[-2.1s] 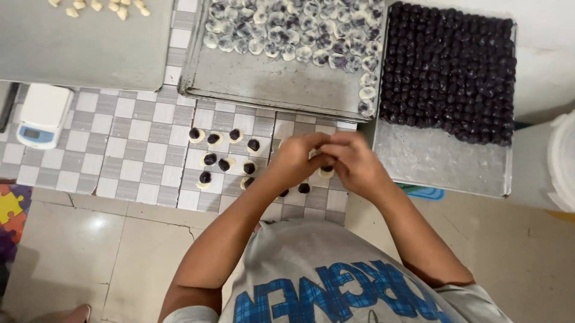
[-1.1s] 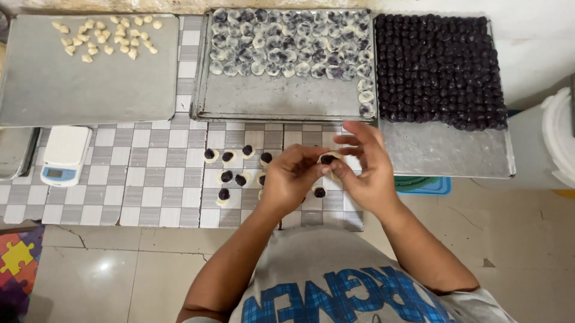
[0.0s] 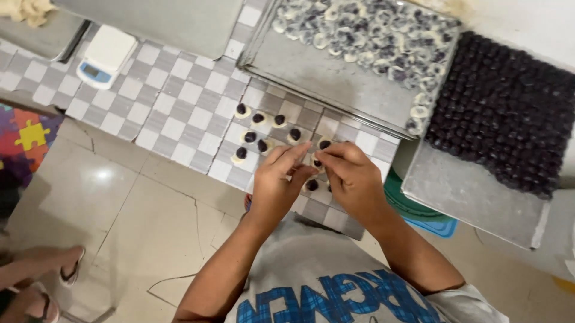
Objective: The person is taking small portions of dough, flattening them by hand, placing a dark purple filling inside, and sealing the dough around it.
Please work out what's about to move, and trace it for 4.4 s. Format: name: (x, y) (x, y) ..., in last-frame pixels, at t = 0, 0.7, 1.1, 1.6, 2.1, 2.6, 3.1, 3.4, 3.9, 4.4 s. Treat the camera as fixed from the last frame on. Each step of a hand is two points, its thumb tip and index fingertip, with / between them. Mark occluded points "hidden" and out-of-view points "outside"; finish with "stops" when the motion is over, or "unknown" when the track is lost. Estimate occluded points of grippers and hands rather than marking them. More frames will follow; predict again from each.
dough piece with purple filling: (317, 161) (185, 107) (178, 107) (183, 108) (188, 109) (192, 110) (192, 110) (203, 115) (205, 115) (209, 118)
left hand: (314, 164)/(308, 146) (184, 130)/(187, 106) (176, 125)/(178, 110) (167, 114)/(169, 102) (162, 111)/(164, 101) (159, 111)/(162, 101) stops
right hand: (325, 160)/(314, 152) (190, 119)/(191, 104) (181, 105)/(172, 99) (208, 120)/(209, 119) (198, 121)/(205, 113) (178, 84)/(190, 66) (201, 112)/(201, 92) (196, 125)/(204, 111) (210, 124)/(203, 114) (205, 117)/(211, 109)

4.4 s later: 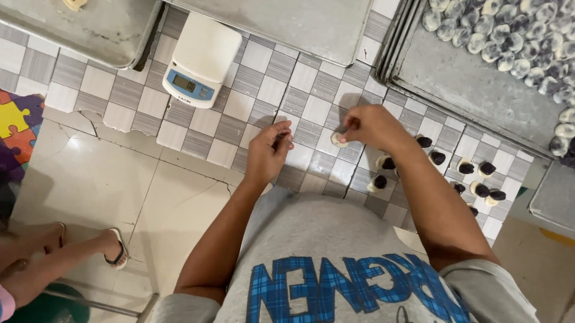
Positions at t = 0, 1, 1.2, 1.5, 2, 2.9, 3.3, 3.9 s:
dough piece with purple filling: (339, 139) (456, 89) (456, 79) (457, 69) stops
dough piece with purple filling: (380, 130) (380, 130) (380, 130) (380, 130) (368, 145) (363, 130) (363, 139) (354, 132)
left hand: (288, 137)/(289, 124) (316, 160)/(314, 139) (341, 166)/(338, 143) (348, 165)/(347, 143) (361, 152)/(372, 125) (364, 141)/(365, 117) (361, 144)/(368, 134) (345, 152)/(352, 129)
right hand: (342, 142)/(345, 130) (472, 98)/(478, 87) outside (394, 132)/(397, 119) (369, 153)/(373, 145) (370, 140)/(366, 126) (373, 139)/(371, 133) (360, 138)/(354, 128)

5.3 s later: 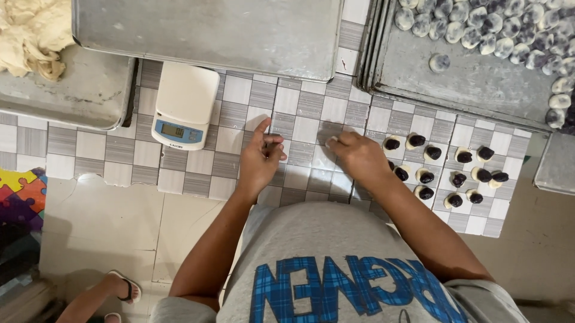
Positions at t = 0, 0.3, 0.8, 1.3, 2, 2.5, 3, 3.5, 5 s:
dough piece with purple filling: (331, 142) (330, 143) (329, 142) (326, 145) (403, 63) stops
dough piece with purple filling: (391, 144) (391, 144) (391, 144) (391, 144) (391, 144) (388, 146) (390, 158) (355, 154) (329, 146)
left hand: (277, 147)/(266, 121) (278, 147)/(267, 121) (278, 145)/(268, 120) (278, 145)/(267, 118) (278, 146)/(265, 119) (310, 158)/(303, 130) (394, 169)/(396, 150) (351, 166)/(348, 151) (329, 162)/(317, 127)
right hand: (335, 148)/(331, 147) (334, 145)/(332, 142) (333, 144)/(339, 134) (330, 149)/(328, 138) (402, 113)/(404, 109) (392, 151)/(396, 141) (391, 167)/(405, 136) (354, 156)/(360, 143) (332, 149)/(330, 146)

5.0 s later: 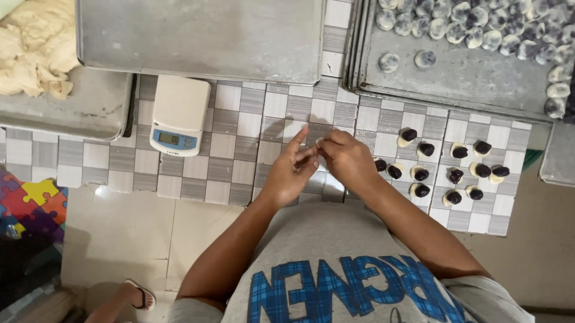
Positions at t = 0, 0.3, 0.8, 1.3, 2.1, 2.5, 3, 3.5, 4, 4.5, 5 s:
left hand: (316, 161)/(304, 128) (283, 157)/(264, 130) (268, 158)/(253, 133) (303, 157)/(305, 137) (288, 144)/(281, 117) stops
right hand: (323, 149)/(320, 147) (327, 147)/(313, 136) (310, 152)/(308, 130) (309, 155)/(315, 131) (313, 146)/(319, 133) (317, 149)/(319, 137) (290, 117)/(299, 82) (317, 143)/(323, 126) (316, 143)/(323, 143) (316, 144)/(319, 145) (316, 139)/(322, 128)

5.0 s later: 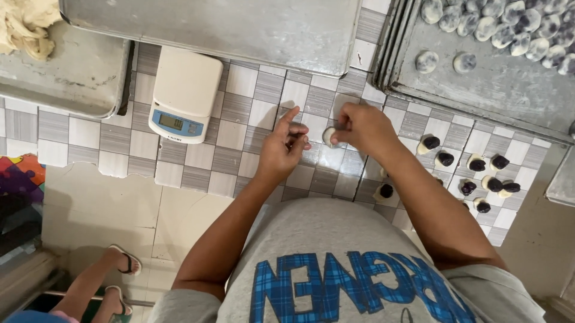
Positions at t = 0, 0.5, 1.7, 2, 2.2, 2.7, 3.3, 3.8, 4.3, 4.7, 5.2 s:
dough piece with purple filling: (331, 136) (329, 142) (444, 84) stops
dough piece with purple filling: (429, 143) (429, 143) (418, 153) (418, 177) (426, 185) (382, 174) (364, 174) (368, 161) (353, 145) (338, 140) (336, 138)
left hand: (301, 139)/(295, 109) (300, 139)/(293, 109) (351, 159)/(355, 132) (418, 188)/(427, 157) (420, 195)/(422, 178) (371, 186)/(374, 179) (363, 177)/(372, 161) (360, 165)/(371, 153) (346, 154)/(350, 141) (337, 161)/(329, 124) (301, 146)/(288, 114)
right hand: (332, 139)/(340, 126) (333, 150)/(331, 139) (414, 164)/(421, 153) (419, 177)/(423, 169) (416, 198)/(431, 166) (379, 177)/(387, 160) (382, 184)/(366, 176) (375, 158)/(373, 152) (360, 151)/(355, 142) (344, 146)/(338, 144) (336, 142)/(334, 136)

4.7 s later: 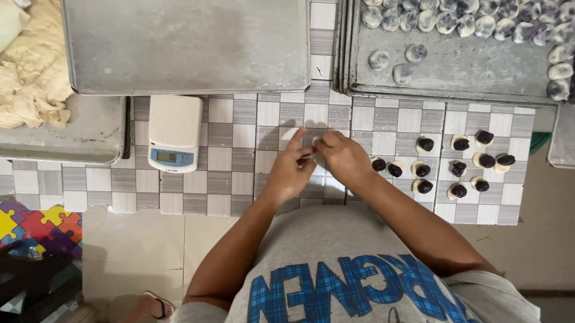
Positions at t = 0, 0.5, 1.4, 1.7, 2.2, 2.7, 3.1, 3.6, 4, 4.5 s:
left hand: (313, 161)/(301, 129) (281, 155)/(266, 129) (276, 153)/(263, 127) stops
right hand: (323, 147)/(318, 147) (313, 145)/(310, 140) (317, 158)/(304, 134) (321, 146)/(323, 138) (317, 146)/(316, 145) (320, 140)/(320, 138) (313, 142)/(315, 142) (317, 145)/(312, 146) (317, 144)/(317, 130) (317, 144)/(319, 137)

